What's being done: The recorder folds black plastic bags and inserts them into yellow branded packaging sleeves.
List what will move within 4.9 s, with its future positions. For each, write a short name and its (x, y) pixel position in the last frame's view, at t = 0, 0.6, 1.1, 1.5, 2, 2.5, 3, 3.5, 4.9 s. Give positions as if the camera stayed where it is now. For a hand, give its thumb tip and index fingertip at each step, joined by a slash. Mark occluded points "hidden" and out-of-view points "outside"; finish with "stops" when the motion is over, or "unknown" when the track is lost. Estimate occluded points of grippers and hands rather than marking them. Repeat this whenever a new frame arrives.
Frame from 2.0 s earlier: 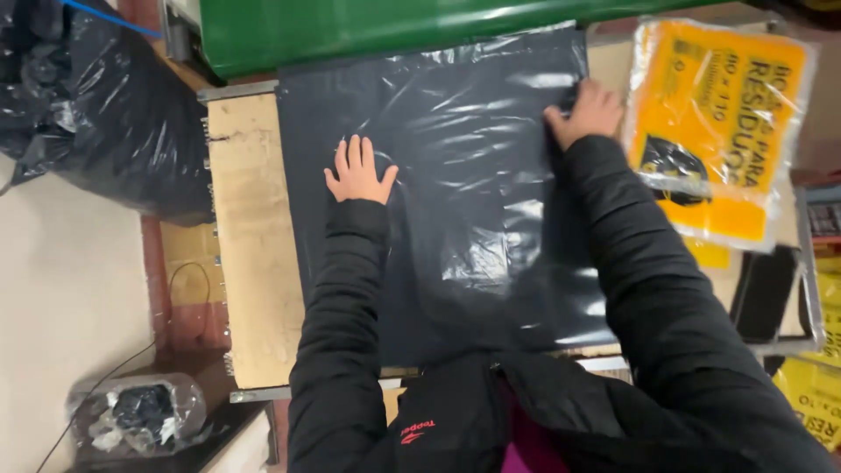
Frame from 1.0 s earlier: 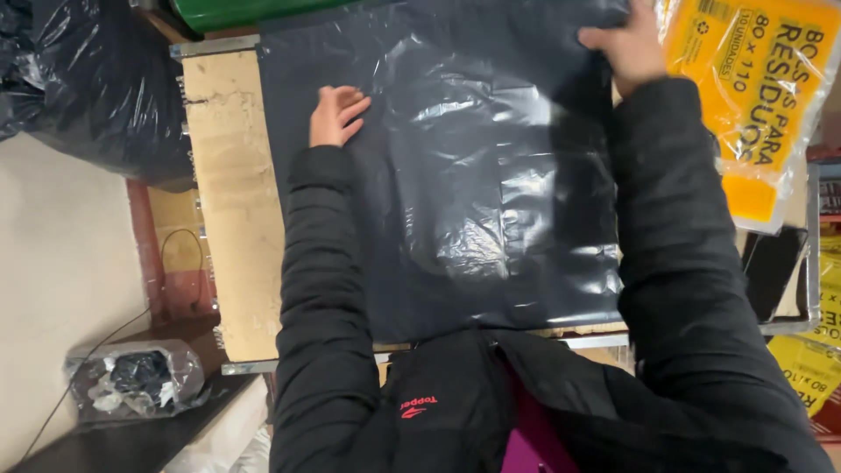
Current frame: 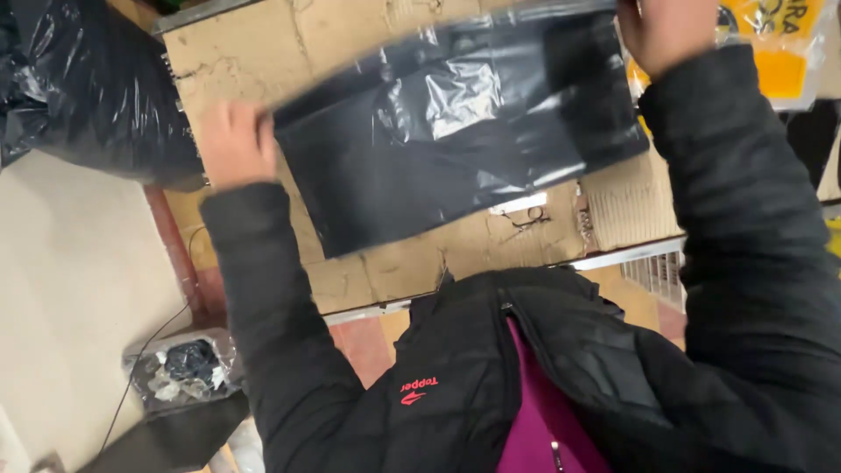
black plastic bag: (453, 131) (474, 121) (455, 133) (479, 125) (491, 144) (518, 101) (516, 124) (530, 199) (688, 80)
yellow printed packaging sleeve: (778, 39) (778, 39) (778, 39) (778, 39) (778, 39) (778, 39) (778, 39) (758, 4) (391, 110)
left hand: (269, 122)/(263, 116) (441, 129)/(436, 101) (329, 116)/(315, 125) (427, 182)/(397, 136) (461, 229)/(451, 227) (438, 122)/(427, 122) (472, 82)/(452, 72) (618, 98)/(628, 86) (412, 185)/(411, 181)

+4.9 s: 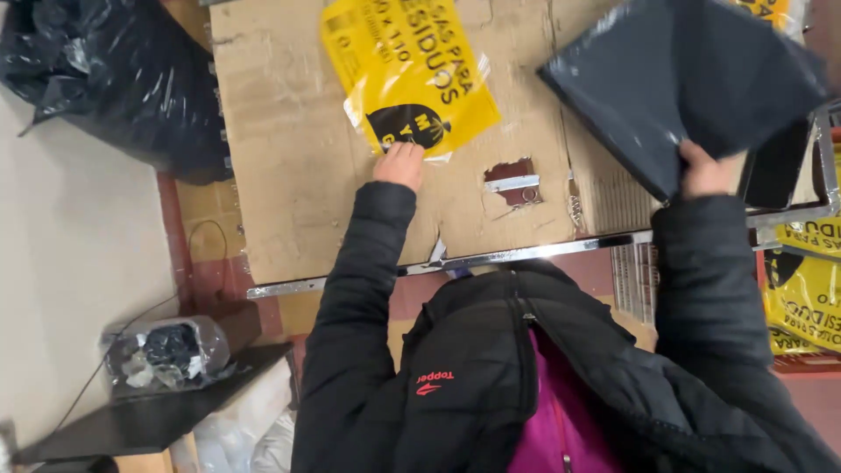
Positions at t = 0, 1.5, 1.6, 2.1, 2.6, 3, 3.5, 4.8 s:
black plastic bag: (683, 85) (531, 156) (522, 152) (456, 180) (445, 183) (537, 250) hidden hidden
yellow printed packaging sleeve: (410, 72) (394, 67) (392, 69) (372, 62) (365, 71) (502, 163) (666, 308) (811, 269)
black plastic bag: hidden hidden hidden hidden hidden outside outside (501, 134)
left hand: (420, 160)/(419, 157) (412, 159)/(403, 148) (403, 162)/(393, 153) (363, 162)/(356, 148) (369, 184)/(355, 154) (467, 266)/(478, 246) (689, 349)/(711, 353) (372, 184)/(356, 188)
right hand: (680, 144)/(685, 138) (577, 189)/(576, 171) (553, 192)/(555, 176) (491, 93)/(494, 84) (461, 92)/(464, 91) (583, 218)/(584, 212) (734, 375)/(746, 343) (636, 140)/(644, 119)

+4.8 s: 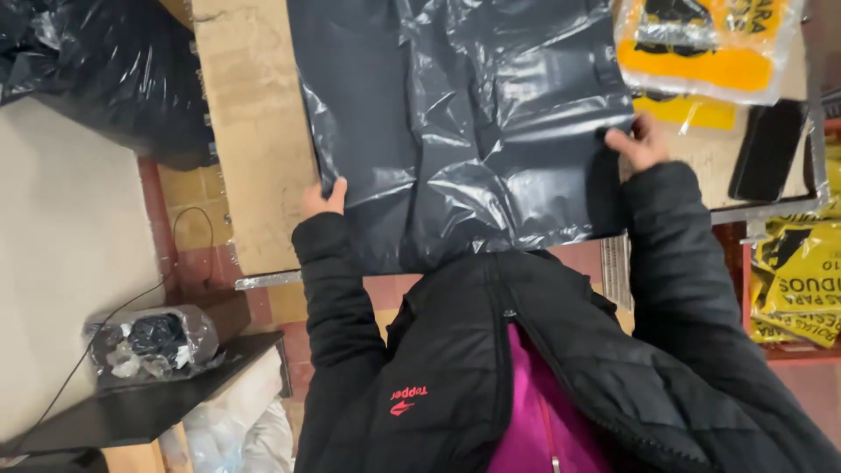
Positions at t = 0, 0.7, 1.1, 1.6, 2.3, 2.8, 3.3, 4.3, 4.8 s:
black plastic bag: (467, 131) (401, 164) (405, 47) (416, 52) (399, 101) (413, 111) (410, 128) (420, 79) (433, 90)
left hand: (345, 181)/(331, 185) (235, 333)/(251, 279) (211, 66)/(217, 64) (284, 175)/(272, 180) (388, 124)/(373, 76) (328, 52)/(306, 31) (228, 59)/(269, 64) (261, 120)/(261, 110) (432, 103)/(418, 57)
right hand: (609, 138)/(617, 116) (661, 242)/(641, 219) (638, 15)/(623, 21) (579, 137)/(590, 137) (478, 74)/(480, 42) outside (558, 26)/(552, 3) (581, 83)/(565, 66) (446, 87)/(455, 40)

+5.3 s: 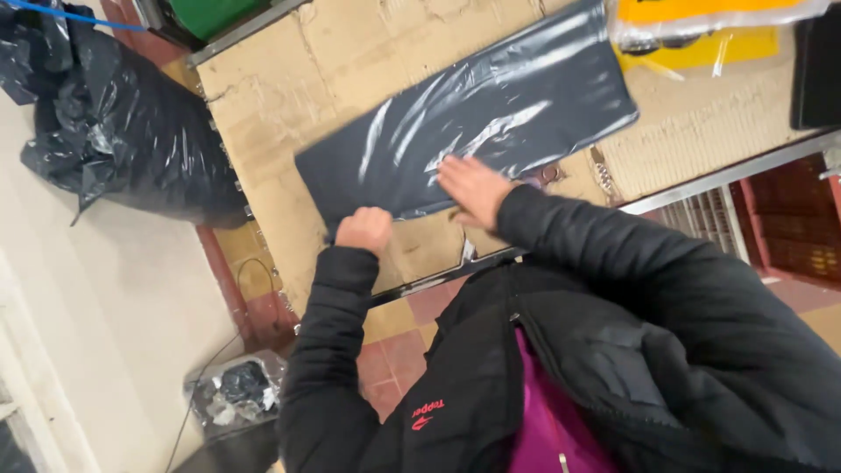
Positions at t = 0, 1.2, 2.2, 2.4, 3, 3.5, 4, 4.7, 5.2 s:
black plastic bag: (467, 125) (518, 112) (536, 168) (536, 158) (666, 74) (534, 199) (542, 210) (471, 195) (476, 217)
yellow printed packaging sleeve: (703, 13) (703, 13) outside (621, 49) (387, 120) (382, 120) (370, 137) (382, 99) (401, 108)
left hand: (387, 233)/(384, 227) (480, 70)/(461, 61) (561, 12)/(558, 7) (494, 111)/(493, 106) (416, 191)/(412, 185) (423, 168)/(419, 170) (421, 180)/(407, 175) (380, 189)/(372, 173) (395, 233)/(394, 201)
right hand: (463, 213)/(444, 174) (563, 85)/(597, 14) (592, 174)/(588, 174) (591, 149)/(586, 141) (707, 113)/(723, 87) (594, 204)/(586, 181) (601, 208)/(589, 188) (549, 243)/(542, 256) (499, 125)/(503, 126)

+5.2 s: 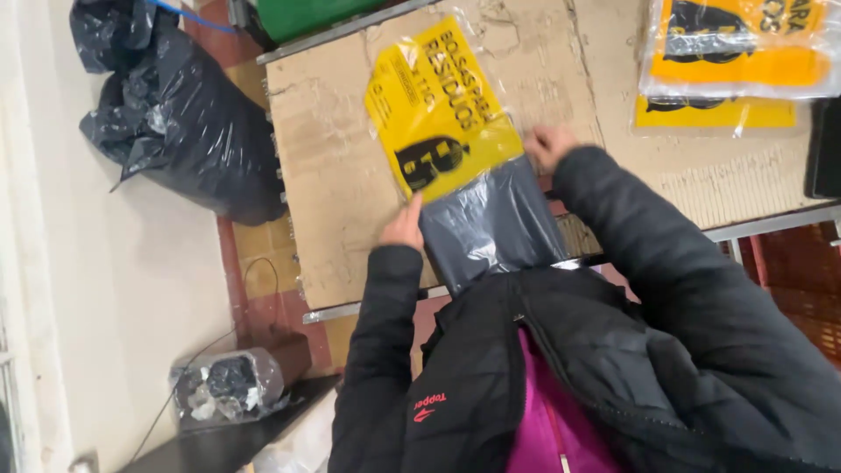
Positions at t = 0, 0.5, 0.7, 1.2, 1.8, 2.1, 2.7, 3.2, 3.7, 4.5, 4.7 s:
yellow printed packaging sleeve: (440, 112) (508, 177) (550, 189) outside outside stops
black plastic bag: hidden hidden hidden hidden outside outside (590, 187) (565, 118) (576, 124) (538, 127) (537, 129)
left hand: (412, 226)/(417, 195) (526, 267)/(543, 265) (601, 264)/(626, 263) (525, 53)/(522, 41) (453, 47)/(471, 33) (467, 111)/(472, 96) (444, 262)/(454, 232) (437, 198)/(414, 198) (441, 266)/(424, 266) (497, 103)/(485, 89) (510, 75)/(499, 65)
right hand: (525, 144)/(529, 146) (561, 276)/(573, 216) (642, 269)/(649, 237) outside (822, 293)/(821, 284) (769, 219)/(783, 183) (752, 246)/(745, 242) (729, 167)/(732, 159) (764, 224)/(783, 186) outside outside

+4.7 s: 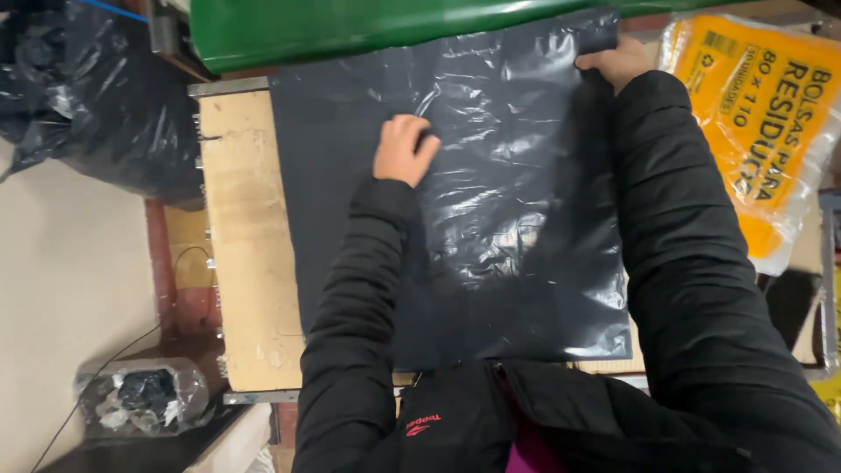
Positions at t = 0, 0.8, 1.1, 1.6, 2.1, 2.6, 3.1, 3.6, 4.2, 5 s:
black plastic bag: (453, 197) (479, 242) (484, 213) (508, 232) (530, 222) (559, 263) (576, 213) (584, 274) (559, 284) (647, 249)
yellow printed packaging sleeve: (752, 125) (752, 125) (752, 125) (752, 125) (752, 125) (752, 125) (752, 125) (752, 125) (751, 93) (543, 237)
left hand: (431, 140)/(422, 126) (326, 150)/(316, 127) (301, 152)/(300, 140) (379, 282)/(385, 263) (437, 276)/(418, 225) (499, 274)/(496, 269) (488, 196)/(476, 196) (572, 216)/(557, 196) (651, 166)/(662, 152) (429, 274)/(432, 270)
right hand: (579, 61)/(586, 48) (617, 138)/(614, 112) (670, 121)/(663, 112) (606, 287)/(604, 256) (592, 221)/(621, 184) (508, 310)/(501, 294) (565, 284)/(565, 280) (629, 257)/(690, 210) (570, 293)/(566, 277) (616, 262)/(625, 245)

